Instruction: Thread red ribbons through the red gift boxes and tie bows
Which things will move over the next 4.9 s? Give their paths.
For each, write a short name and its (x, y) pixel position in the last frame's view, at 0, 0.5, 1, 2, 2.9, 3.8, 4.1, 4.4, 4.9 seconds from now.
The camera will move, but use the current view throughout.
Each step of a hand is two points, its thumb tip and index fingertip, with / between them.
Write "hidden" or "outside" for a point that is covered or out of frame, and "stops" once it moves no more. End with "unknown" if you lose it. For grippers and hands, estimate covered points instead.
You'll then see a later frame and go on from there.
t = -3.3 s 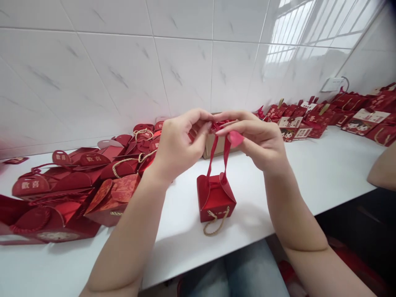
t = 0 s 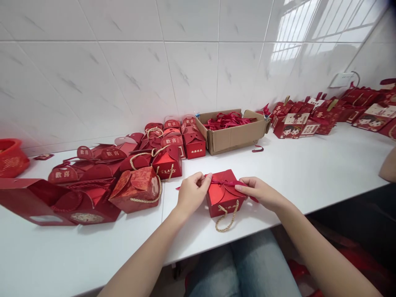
red satin ribbon: (223, 184) (224, 183) (222, 181) (227, 180) (232, 176) (231, 178) (230, 177) (231, 177) (223, 179)
left hand: (211, 175)/(203, 189) (209, 176)/(202, 189) (207, 174)/(198, 183) (211, 176)/(199, 187) (224, 170)/(221, 167) (216, 167)/(211, 167) (214, 177)/(205, 184) (217, 177)/(206, 188) (226, 177)/(219, 180)
right hand: (235, 187)/(240, 194) (240, 178)/(255, 188) (240, 182)/(251, 193) (246, 176)/(241, 179) (239, 176)/(229, 169) (231, 175)/(227, 180) (231, 173)/(228, 176) (232, 173)/(229, 175) (225, 178)/(220, 182)

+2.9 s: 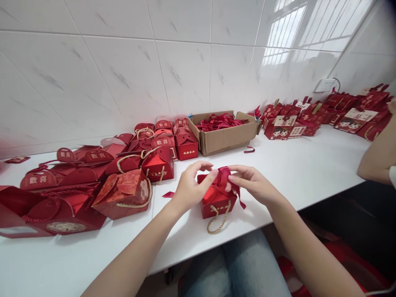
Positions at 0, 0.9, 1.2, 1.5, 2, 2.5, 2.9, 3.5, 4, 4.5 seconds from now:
red satin ribbon: (223, 179) (222, 181) (222, 180) (222, 179) (214, 182) (216, 176) (214, 177) (211, 177) stops
left hand: (215, 172)/(212, 170) (207, 170)/(203, 170) (205, 180)/(197, 188) (208, 180)/(197, 192) (216, 180)/(210, 183) (212, 151)/(205, 136) (210, 180)/(207, 180) (208, 181)/(206, 176) (211, 180)/(210, 178) (212, 181)/(210, 181)
right hand: (230, 179)/(220, 172) (222, 178)/(218, 183) (222, 176)/(219, 179) (222, 176)/(220, 178) (216, 181)/(212, 185) (214, 182)/(213, 191) (214, 182)/(212, 184) (216, 179)/(215, 176) (215, 182)/(213, 178) (218, 180)/(210, 177)

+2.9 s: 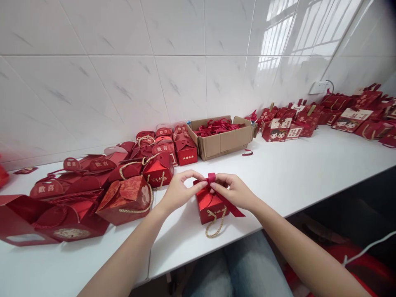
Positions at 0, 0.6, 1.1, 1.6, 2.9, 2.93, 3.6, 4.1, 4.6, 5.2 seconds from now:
red satin ribbon: (212, 181) (209, 181) (207, 181) (207, 181) (211, 195) (211, 195) (211, 195) (207, 195) (204, 195) (209, 194)
left hand: (207, 184)/(205, 183) (206, 184)/(204, 180) (208, 183)/(208, 182) (209, 185)/(208, 184) (207, 188)/(207, 188) (207, 188)/(207, 188) (204, 188)/(206, 189) (201, 189)/(205, 189) (197, 189)/(201, 190) (204, 190)/(203, 194)
right hand: (211, 185)/(209, 188) (214, 182)/(213, 179) (212, 185)/(210, 181) (215, 183)/(208, 181) (222, 183)/(215, 175) (221, 185)/(213, 176) (221, 181)/(213, 174) (218, 192)/(209, 190) (227, 197)/(208, 196) (224, 186)/(214, 181)

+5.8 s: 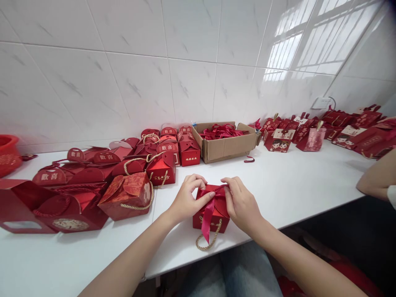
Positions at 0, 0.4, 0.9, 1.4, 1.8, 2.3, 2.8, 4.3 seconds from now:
right hand: (229, 190)/(221, 184) (228, 189)/(221, 184) (225, 189)/(221, 183) (226, 194)/(215, 189) (227, 195)/(221, 187) (223, 194)/(226, 197) (224, 190)/(227, 197) (228, 190)/(231, 197)

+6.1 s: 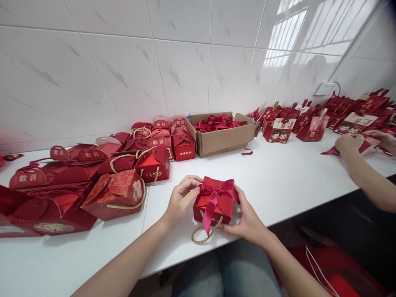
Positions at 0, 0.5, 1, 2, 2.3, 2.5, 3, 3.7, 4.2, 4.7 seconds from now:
plain red gift box with gold rope handle: (213, 204) (213, 205) (212, 207) (210, 208) (208, 205) (212, 202) (296, 144) stops
red satin ribbon: (215, 193) (215, 193) (211, 198) (206, 198) (209, 193) (213, 191) (298, 135) stops
orange-red patterned gift box: (114, 196) (114, 196) (114, 196) (114, 196) (114, 196) (114, 196) (114, 196) (123, 192) (124, 197) (196, 190)
left hand: (199, 188)/(202, 191) (200, 194)/(201, 197) (197, 186)/(200, 196) (194, 186)/(198, 196) (182, 177)/(186, 170) (182, 176)/(182, 170) (187, 179)/(183, 172) (140, 195)/(122, 182) (124, 204)/(118, 190) (189, 203)/(196, 187)
right hand: (219, 224)/(229, 183) (239, 195)/(234, 175) (216, 194)/(215, 195) (214, 193)/(214, 195) (220, 233)/(230, 174) (221, 216)/(241, 175) (247, 189)/(261, 176) (249, 191)/(258, 181) unknown

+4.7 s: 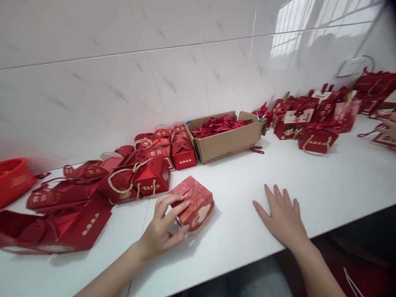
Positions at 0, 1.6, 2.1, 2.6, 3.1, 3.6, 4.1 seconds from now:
orange-red patterned gift box: (192, 205) (204, 175) (201, 179) (205, 181) (206, 188) stops
red satin ribbon: hidden hidden hidden (259, 174) (244, 188) stops
left hand: (183, 221)/(189, 204) (193, 186)/(186, 170) (195, 195)/(185, 167) (209, 192)/(199, 155) (213, 190)/(206, 168) (209, 183)/(203, 179) (209, 177)/(208, 177)

